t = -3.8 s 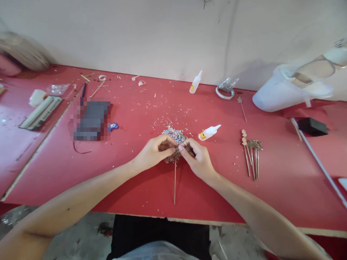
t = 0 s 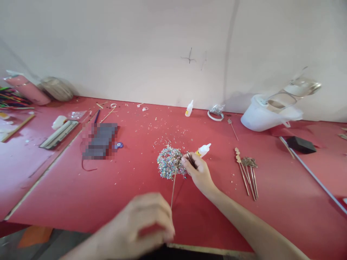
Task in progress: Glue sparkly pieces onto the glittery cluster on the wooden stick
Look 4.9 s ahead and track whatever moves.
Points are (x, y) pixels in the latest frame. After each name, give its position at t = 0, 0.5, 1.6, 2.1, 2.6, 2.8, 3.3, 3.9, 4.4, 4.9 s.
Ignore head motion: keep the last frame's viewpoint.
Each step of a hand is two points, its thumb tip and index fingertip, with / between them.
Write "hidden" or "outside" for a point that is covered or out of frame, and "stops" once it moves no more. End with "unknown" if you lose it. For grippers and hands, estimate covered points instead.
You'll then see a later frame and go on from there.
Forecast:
thin hair stick with glittery ornament head: (175, 179) (174, 177) (165, 171) stops
small thin rhinestone picker tool: (186, 155) (184, 155) (183, 163) (184, 161) (184, 159) (187, 156) (186, 157) (183, 164) (180, 157) (182, 154)
right hand: (183, 158)/(186, 165) (182, 158)/(186, 165) (185, 163)/(185, 164) (186, 163)/(186, 163) (185, 162)/(185, 162) (187, 159)/(188, 160) (186, 160)/(187, 161) (184, 166)/(183, 166) (183, 160)/(181, 160) (186, 156)/(183, 158)

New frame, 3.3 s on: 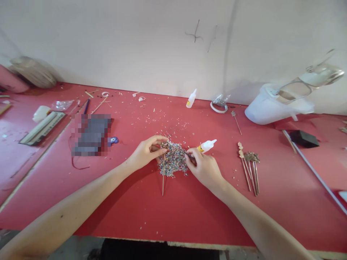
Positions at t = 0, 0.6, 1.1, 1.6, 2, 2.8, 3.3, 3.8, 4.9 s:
small thin rhinestone picker tool: (187, 152) (183, 160) (181, 153) (184, 151) (181, 154) (184, 153) stops

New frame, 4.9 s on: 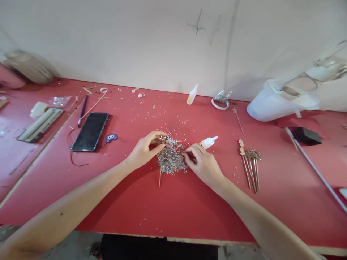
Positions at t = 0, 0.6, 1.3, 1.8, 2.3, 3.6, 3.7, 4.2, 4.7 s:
small thin rhinestone picker tool: (184, 152) (183, 154) (180, 159) (180, 159) (180, 159) (179, 159) (178, 160) (177, 163) (182, 155)
left hand: (163, 145)/(166, 137) (165, 147)/(168, 138) (162, 143)/(165, 135) (162, 143)/(164, 135) (164, 146)/(168, 135) (160, 140)/(160, 130) stops
right hand: (187, 155)/(186, 156) (183, 156)/(183, 158) (182, 162)/(180, 162) (181, 162)/(179, 162) (181, 162)/(179, 162) (181, 162)/(177, 159) (180, 164)/(177, 160) (179, 166)/(177, 166) (184, 157)/(181, 158)

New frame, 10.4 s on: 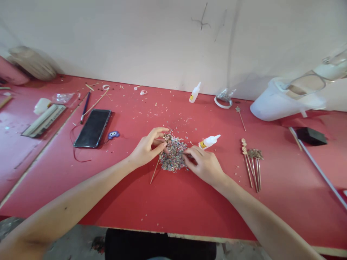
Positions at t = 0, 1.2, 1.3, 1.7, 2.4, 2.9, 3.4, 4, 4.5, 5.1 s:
right hand: (186, 156)/(184, 156) (189, 158)/(189, 161) (192, 155)/(192, 158) (189, 157)/(188, 160) (189, 152)/(188, 155) (186, 161)/(184, 162) (187, 156)/(185, 156) stops

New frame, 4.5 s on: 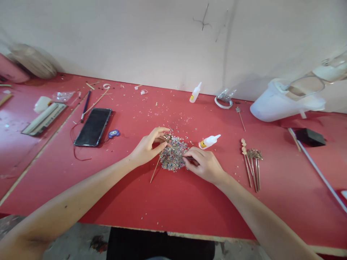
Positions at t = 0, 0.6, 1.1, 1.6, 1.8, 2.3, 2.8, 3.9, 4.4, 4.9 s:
left hand: (166, 143)/(170, 132) (166, 143)/(170, 133) (166, 143)/(170, 132) (166, 144)/(170, 132) (166, 143)/(169, 132) (166, 144)/(170, 132) (166, 143)/(170, 132) (173, 152)/(173, 152) (174, 152)/(172, 150) (172, 151)/(175, 150)

